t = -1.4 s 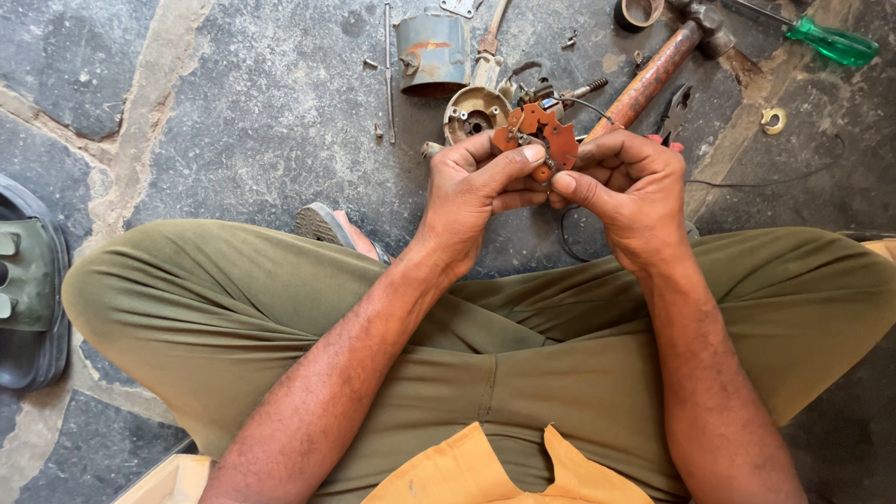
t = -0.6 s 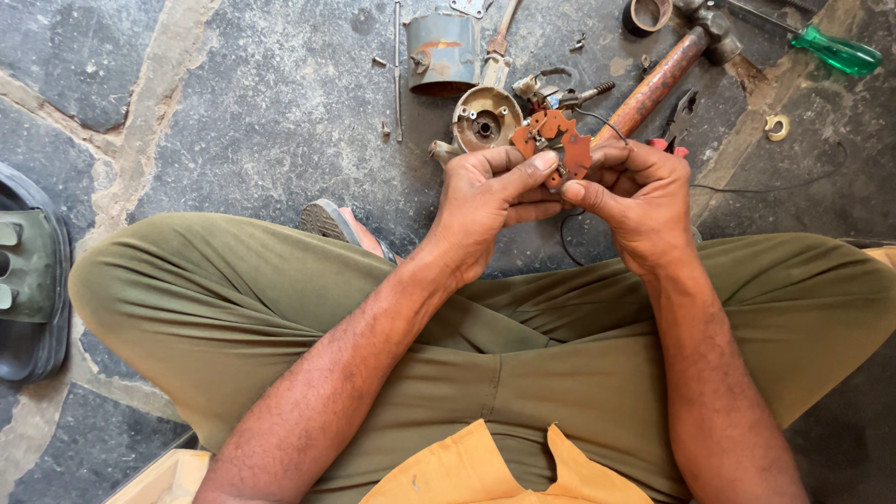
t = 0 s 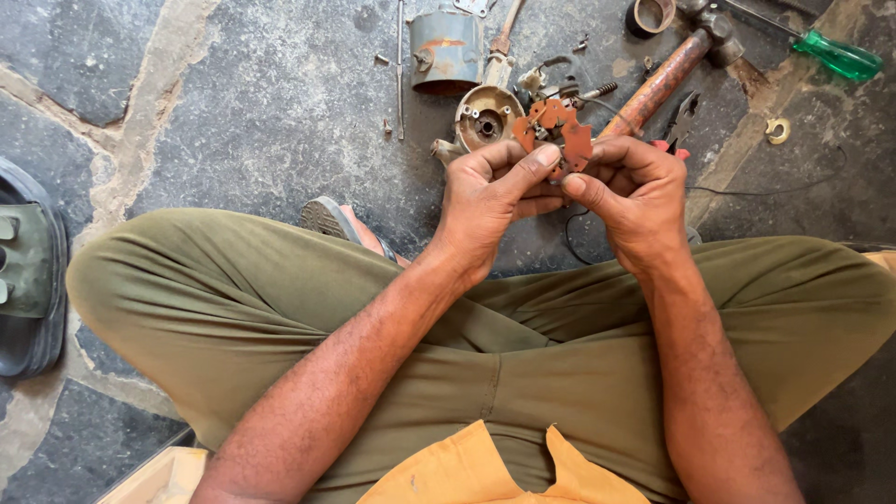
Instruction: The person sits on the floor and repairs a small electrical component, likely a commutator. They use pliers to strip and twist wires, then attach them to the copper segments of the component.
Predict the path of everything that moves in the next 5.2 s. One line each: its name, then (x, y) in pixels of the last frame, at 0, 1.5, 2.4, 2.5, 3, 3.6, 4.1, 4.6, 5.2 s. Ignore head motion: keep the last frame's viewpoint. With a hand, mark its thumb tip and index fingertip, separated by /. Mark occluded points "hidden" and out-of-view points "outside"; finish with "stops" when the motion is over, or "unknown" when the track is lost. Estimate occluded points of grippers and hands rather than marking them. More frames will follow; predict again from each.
orange brush holder plate with black wires: (553, 137) (564, 134) (563, 131) (564, 130) (564, 132) (559, 133) (571, 129) stops
left hand: (545, 152)/(551, 165) (551, 149)/(571, 140) (551, 150)/(552, 112) (550, 149)/(550, 109) (550, 150)/(546, 108) (543, 150)/(530, 102) (573, 174)/(570, 134) (579, 182)/(577, 135) (580, 186)/(575, 129)
right hand: (573, 183)/(582, 159) (596, 159)/(581, 142) (598, 167)/(580, 148) (598, 167)/(581, 148) (602, 167)/(580, 156) (592, 168)/(584, 171) (611, 162)/(600, 163) (617, 164)/(607, 164) (613, 163)/(616, 156)

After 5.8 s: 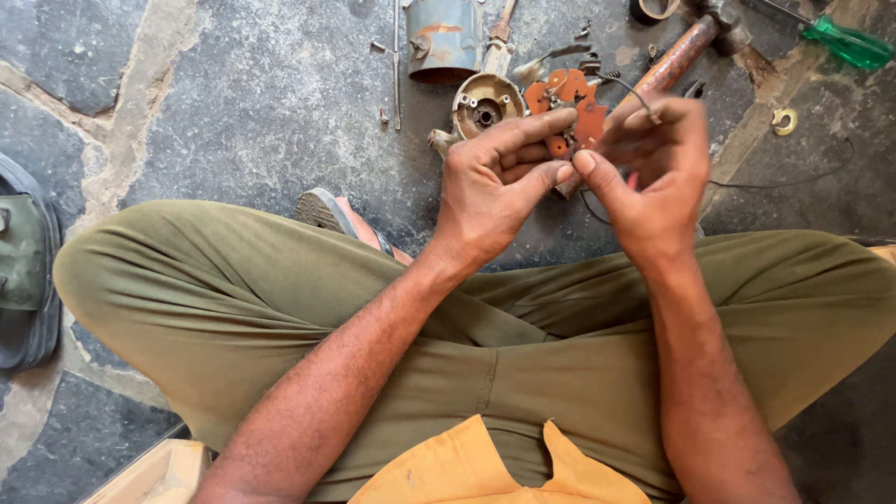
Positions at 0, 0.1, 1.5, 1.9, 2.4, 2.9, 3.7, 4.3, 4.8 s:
orange brush holder plate with black wires: (567, 113) (569, 114) (579, 124) (575, 124) (568, 134) (577, 124) (580, 124) (572, 131) (581, 119)
left hand: (566, 167)/(566, 112) (568, 169)/(568, 113) (563, 181)/(580, 128) (563, 178)/(577, 130) (559, 188)/(576, 141) (567, 180)/(583, 129) (572, 181)/(583, 129) (563, 186)/(577, 136) (564, 171)/(581, 124)
right hand: (585, 158)/(629, 132) (583, 155)/(628, 130) (575, 172)/(594, 157) (575, 172)/(589, 151) (582, 177)/(587, 162) (586, 165)/(597, 156) (591, 167)/(597, 159) (585, 179)/(584, 159) (581, 163)/(611, 144)

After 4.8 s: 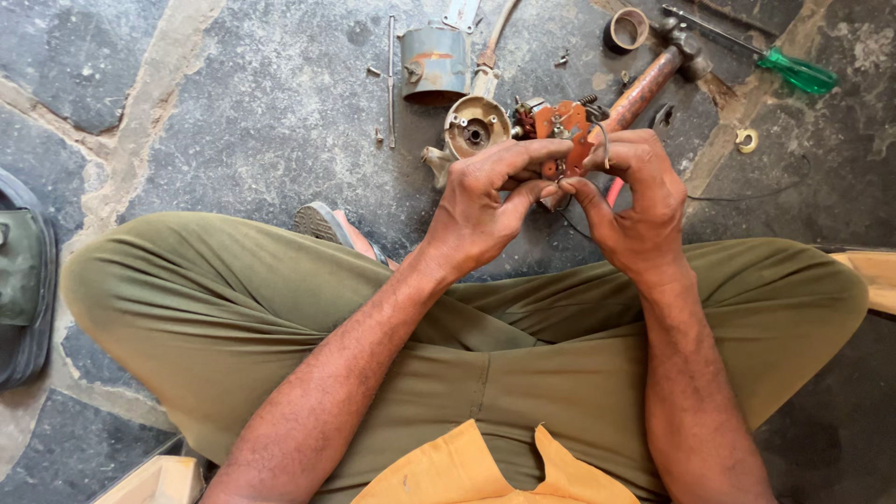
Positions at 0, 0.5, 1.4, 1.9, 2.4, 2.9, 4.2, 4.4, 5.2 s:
orange brush holder plate with black wires: (563, 137) (564, 139) (565, 139) (568, 136) (580, 131) (575, 139) (559, 130) (555, 129) (583, 139)
left hand: (549, 185)/(563, 142) (550, 188)/(565, 141) (555, 190)/(564, 141) (556, 186)/(567, 140) (567, 187)/(577, 139) (568, 193)/(578, 146) (537, 155)/(527, 124) (538, 155)/(526, 113) (558, 174)/(562, 129)
right hand: (564, 179)/(591, 160) (569, 183)/(577, 169) (576, 180)/(580, 170) (576, 178)/(584, 162) (582, 172)/(593, 163) (585, 180)/(591, 158) (569, 173)/(606, 153) (567, 173)/(603, 149) (586, 163)/(629, 130)

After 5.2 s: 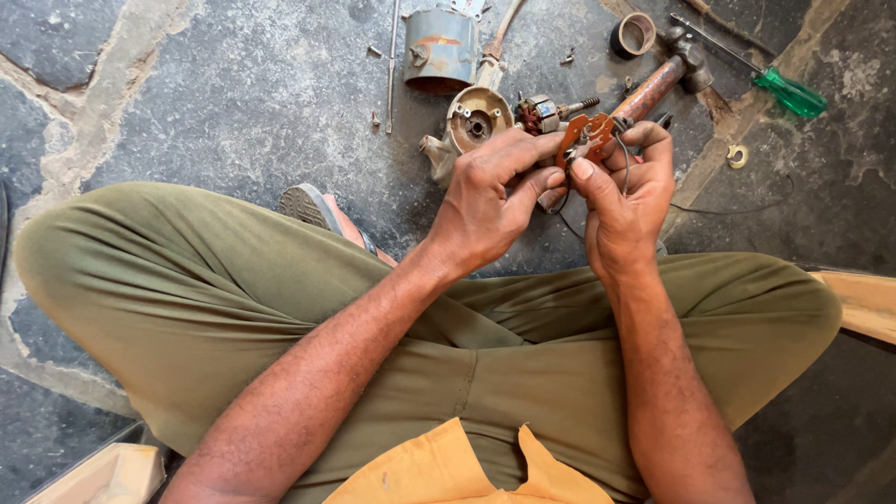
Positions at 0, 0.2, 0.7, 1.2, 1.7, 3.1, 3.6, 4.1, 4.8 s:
left hand: (557, 175)/(565, 129) (555, 176)/(564, 134) (557, 174)/(563, 132) (541, 184)/(542, 127) (551, 193)/(559, 142) (568, 197)/(576, 133) (566, 186)/(564, 143) (553, 171)/(557, 124) (548, 170)/(551, 145)
right hand: (584, 165)/(628, 136) (581, 162)/(625, 132) (584, 164)/(623, 147) (571, 169)/(610, 147) (591, 154)/(617, 139) (597, 155)/(582, 144) (611, 168)/(580, 143) (582, 155)/(590, 133) (567, 159)/(606, 127)

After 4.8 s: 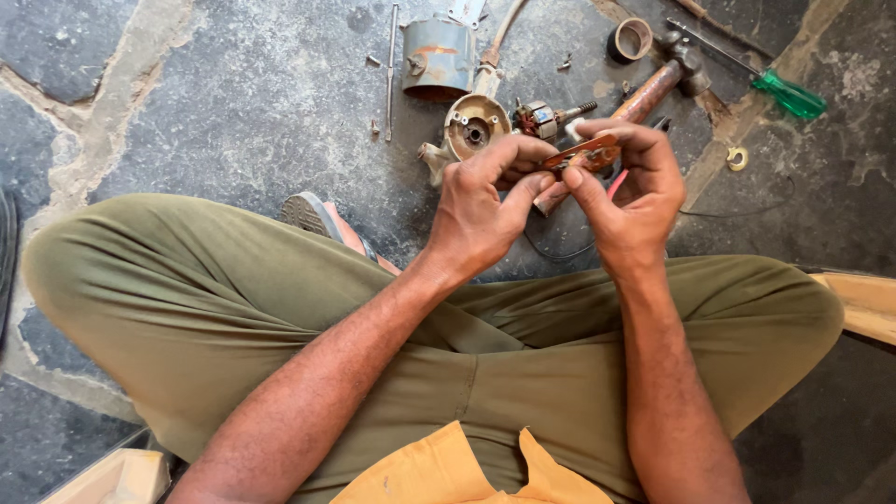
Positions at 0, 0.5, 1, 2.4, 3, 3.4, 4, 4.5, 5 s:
orange brush holder plate with black wires: (582, 154) (586, 157) (582, 161) (573, 163) (572, 164) (569, 165) (557, 160) stops
left hand: (546, 175)/(549, 151) (551, 181)/(552, 156) (545, 185)/(551, 163) (536, 175)/(537, 162) (535, 171)/(535, 160) (530, 173)/(531, 162) (519, 169)/(527, 140) (518, 165)/(530, 147) (517, 154)/(531, 139)
right hand: (566, 164)/(603, 132) (572, 173)/(594, 137) (571, 177)/(582, 145) (564, 173)/(555, 163) (557, 176)/(553, 162) (552, 176)/(550, 160) (584, 165)/(584, 116) (604, 162)/(585, 121) (582, 159)/(582, 115)

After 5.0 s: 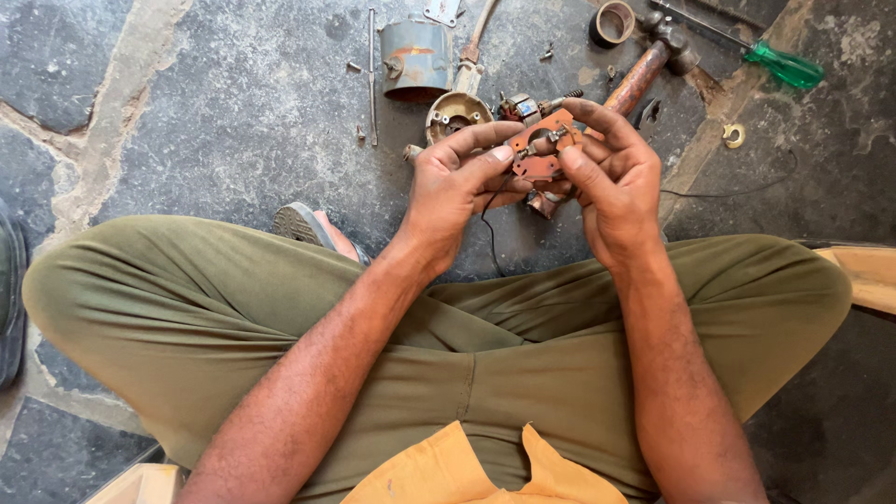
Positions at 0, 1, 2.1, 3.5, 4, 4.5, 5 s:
orange brush holder plate with black wires: (543, 146) (555, 156) (547, 155) (548, 158) (555, 154) (550, 158) (567, 159)
left hand: (505, 148)/(519, 132) (520, 161)/(519, 166) (515, 156)/(514, 155) (518, 157)/(528, 156) (522, 160)/(525, 155) (516, 155)/(513, 149) (530, 163)/(526, 144)
right hand: (569, 149)/(568, 104) (540, 167)/(561, 117) (548, 154)/(543, 142) (557, 148)/(543, 150) (561, 152)/(547, 149) (546, 165)/(542, 149) (560, 165)/(558, 140)

